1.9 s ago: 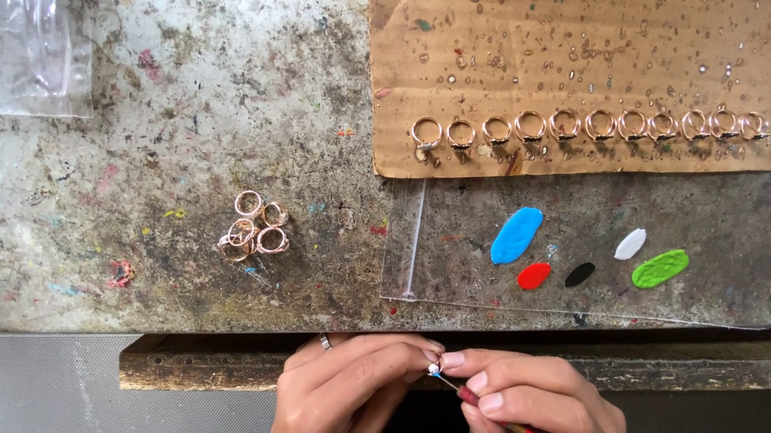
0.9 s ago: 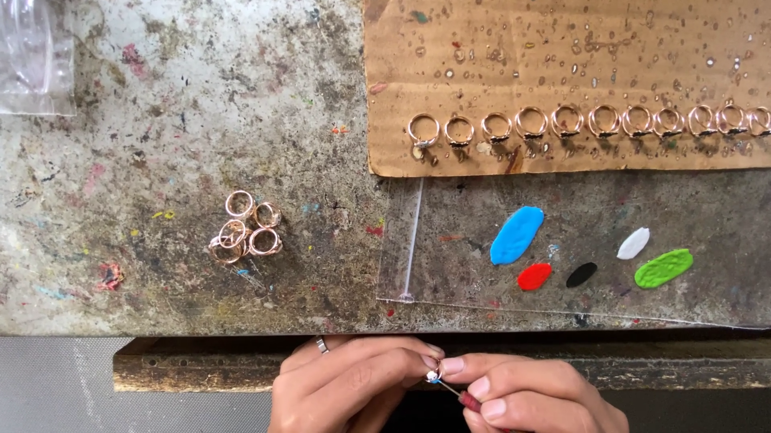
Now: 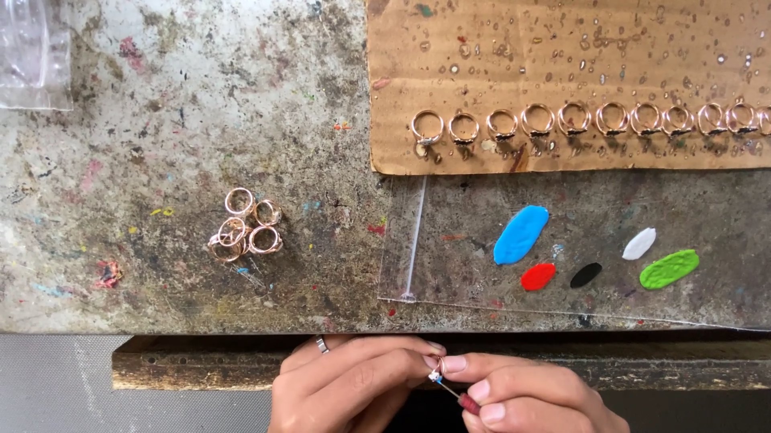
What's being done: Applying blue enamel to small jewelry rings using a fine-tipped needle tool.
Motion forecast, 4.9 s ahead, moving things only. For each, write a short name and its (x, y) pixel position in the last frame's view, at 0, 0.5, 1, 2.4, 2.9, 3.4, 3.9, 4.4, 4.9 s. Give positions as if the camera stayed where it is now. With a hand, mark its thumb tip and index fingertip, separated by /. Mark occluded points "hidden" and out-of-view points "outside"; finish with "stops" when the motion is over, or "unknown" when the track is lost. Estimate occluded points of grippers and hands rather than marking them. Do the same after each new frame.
red needle tool: (471, 405) (474, 408) (475, 406) (712, 321) (730, 350) outside (522, 428) (503, 417) (481, 404)
rose-gold ring: (436, 372) (437, 374) (437, 374) (451, 395) (449, 392) (443, 390) (445, 383) stops
left hand: (423, 365)/(435, 371) (425, 366)/(435, 372) (425, 370)/(435, 374) (444, 390)/(447, 397) (437, 397)/(445, 396) (420, 398)/(436, 389) (419, 385)/(442, 379) (415, 374)/(440, 378) (414, 370)/(441, 377)
right hand: (460, 430)/(486, 419) outside/(490, 424) outside/(493, 422) (596, 266)/(625, 265) (611, 291)/(636, 287) (491, 421)/(506, 420) (478, 415)/(493, 411) (462, 404)/(487, 408) (460, 402)/(487, 408)

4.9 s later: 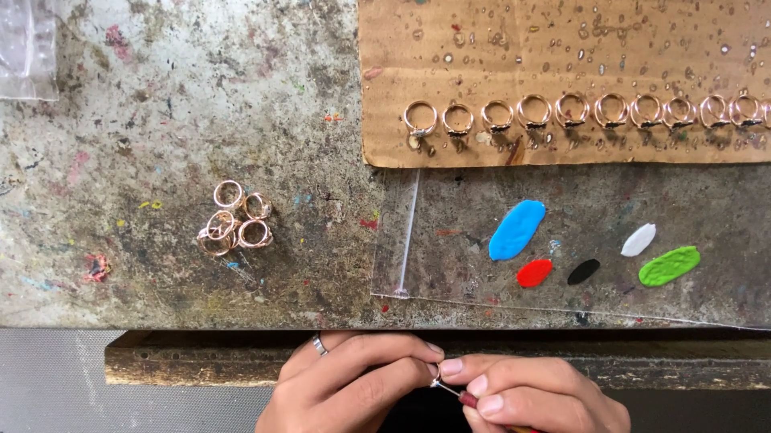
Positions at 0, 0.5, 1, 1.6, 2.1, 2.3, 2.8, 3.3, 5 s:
red needle tool: (475, 403) (578, 421) (681, 309) (520, 428) (512, 418) (507, 415) (484, 404) (481, 403) (525, 417)
rose-gold ring: (435, 376) (442, 381) (444, 386) (440, 384) (444, 377) (443, 376) (442, 375) (443, 370) (449, 389)
left hand: (407, 367)/(435, 375) (421, 379)/(438, 382) (425, 374)/(443, 385) (417, 384)/(436, 384) (423, 374)/(444, 376) (421, 370)/(443, 376) (420, 367)/(443, 375) (419, 361)/(443, 366) (425, 383)/(445, 391)
right hand: (454, 401)/(481, 407) (543, 396)/(558, 403) (587, 241)/(601, 257) (486, 419)/(522, 424) (476, 408)/(502, 408) (472, 412)/(498, 406) (471, 416)/(497, 412) (469, 401)/(497, 416) (491, 423)/(509, 406)

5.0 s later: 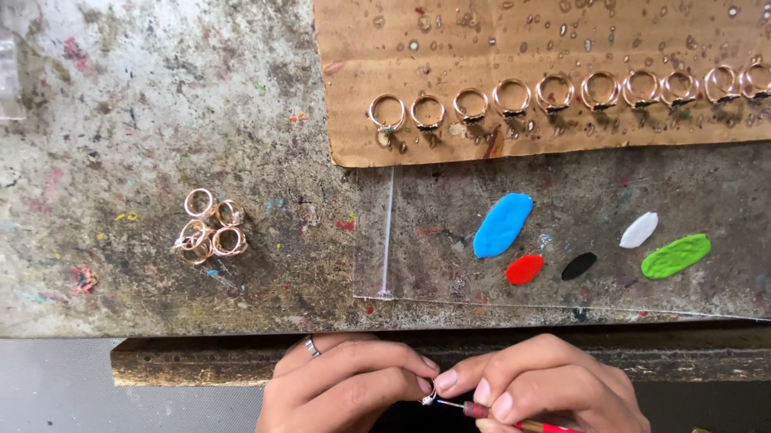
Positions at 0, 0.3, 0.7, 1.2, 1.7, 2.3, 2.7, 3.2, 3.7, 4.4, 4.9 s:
red needle tool: (512, 421) (536, 426) outside outside outside outside outside (476, 421) (469, 416) stops
rose-gold ring: (429, 393) (430, 403) (385, 357) (405, 374) (447, 410) (438, 408) (435, 402) (431, 395) (430, 392) stops
left hand: (400, 389)/(428, 394) (401, 404)/(428, 401) (373, 358)/(385, 347) unknown
right hand: (476, 427)/(495, 409) outside/(540, 428) outside outside outside outside (461, 422)/(487, 428) outside/(485, 429) outside/(484, 424) (473, 418)/(484, 417) (480, 419)/(486, 418)

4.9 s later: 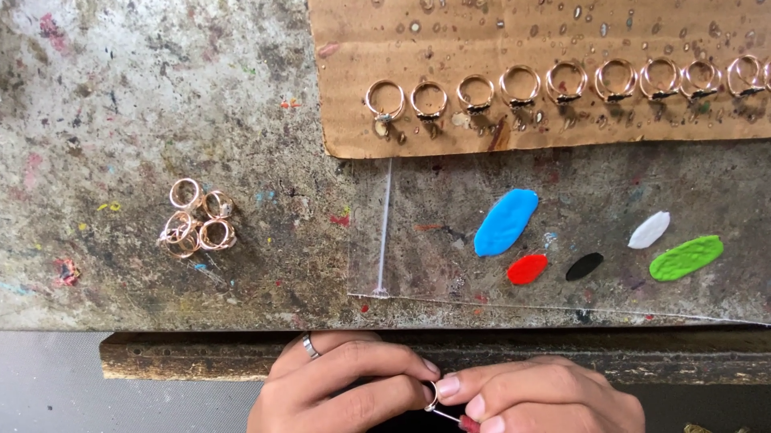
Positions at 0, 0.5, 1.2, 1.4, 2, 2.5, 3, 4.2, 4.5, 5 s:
red needle tool: (470, 425) (465, 419) (463, 417) (463, 417) (463, 417) (464, 417) (464, 417) (522, 410) outside outside
rose-gold ring: (430, 396) (428, 382) (427, 381) (427, 380) (427, 380) (428, 379) (427, 379) (431, 428) outside outside
left hand: (414, 403)/(433, 399) (415, 384)/(436, 385) (414, 386)/(435, 384) (412, 379)/(433, 380) (414, 383)/(434, 381) (415, 376)/(437, 381) (414, 376)/(436, 382) outside/(429, 418) outside/(422, 428) outside
right hand: (482, 429)/(488, 427) (489, 429)/(476, 428) (475, 427)/(474, 424) (469, 427)/(466, 422) (477, 431)/(473, 426) (476, 431)/(475, 425) (480, 427)/(472, 411) outside/(497, 419) outside/(469, 428) (447, 432)/(471, 432)

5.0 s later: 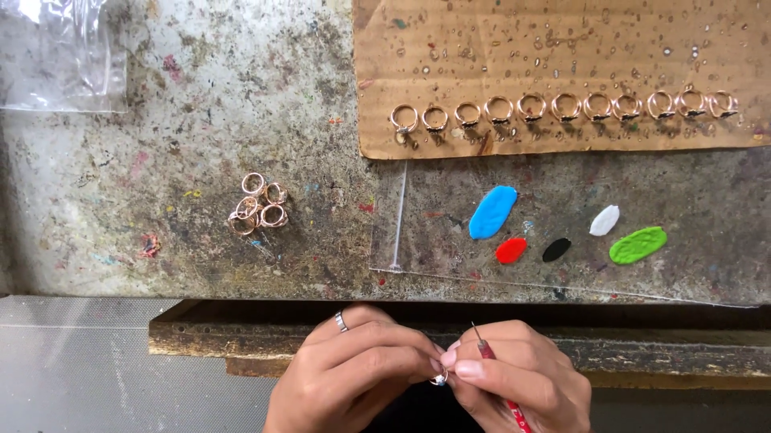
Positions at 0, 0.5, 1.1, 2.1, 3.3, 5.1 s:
red needle tool: (501, 380) (503, 386) (507, 389) (508, 401) outside hidden
rose-gold ring: (440, 374) (443, 378) (443, 380) (445, 392) hidden (749, 65)
left hand: (418, 375)/(428, 368) (425, 379)/(432, 369) (426, 378)/(431, 368) (425, 380)/(431, 375) (643, 210)/(600, 220) (763, 26)/(749, 34)
right hand: (447, 371)/(466, 366) (450, 373)/(461, 362) (453, 372)/(465, 366) (455, 384)/(469, 378) (605, 399)/(593, 404) (633, 368)/(579, 392)

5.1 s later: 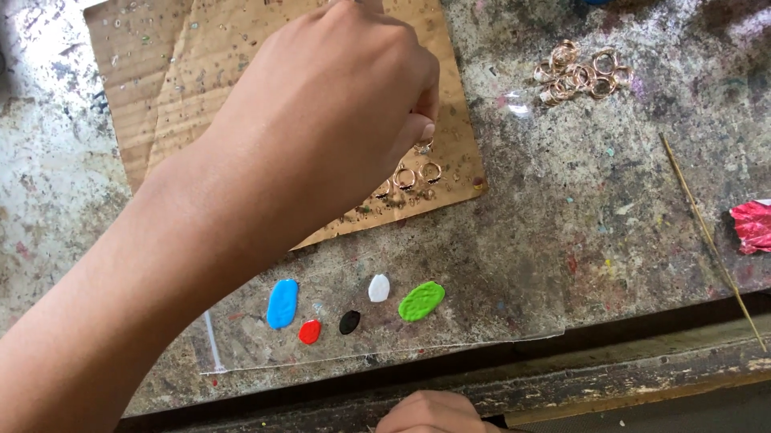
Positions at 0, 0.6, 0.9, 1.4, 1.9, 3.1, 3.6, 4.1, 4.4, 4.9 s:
red needle tool: hidden hidden outside outside outside outside outside outside (351, 415) (299, 377)
rose-gold ring: hidden hidden hidden hidden (72, 376) hidden hidden outside outside outside
left hand: (405, 121)/(408, 125) (425, 111)/(414, 122) (295, 222)/(279, 226) (112, 383)/(92, 355) (60, 380)/(68, 374) unknown
right hand: (387, 426)/outside outside (368, 432)/outside outside outside outside outside outside (310, 372)/(317, 389) (272, 341)/(266, 357)

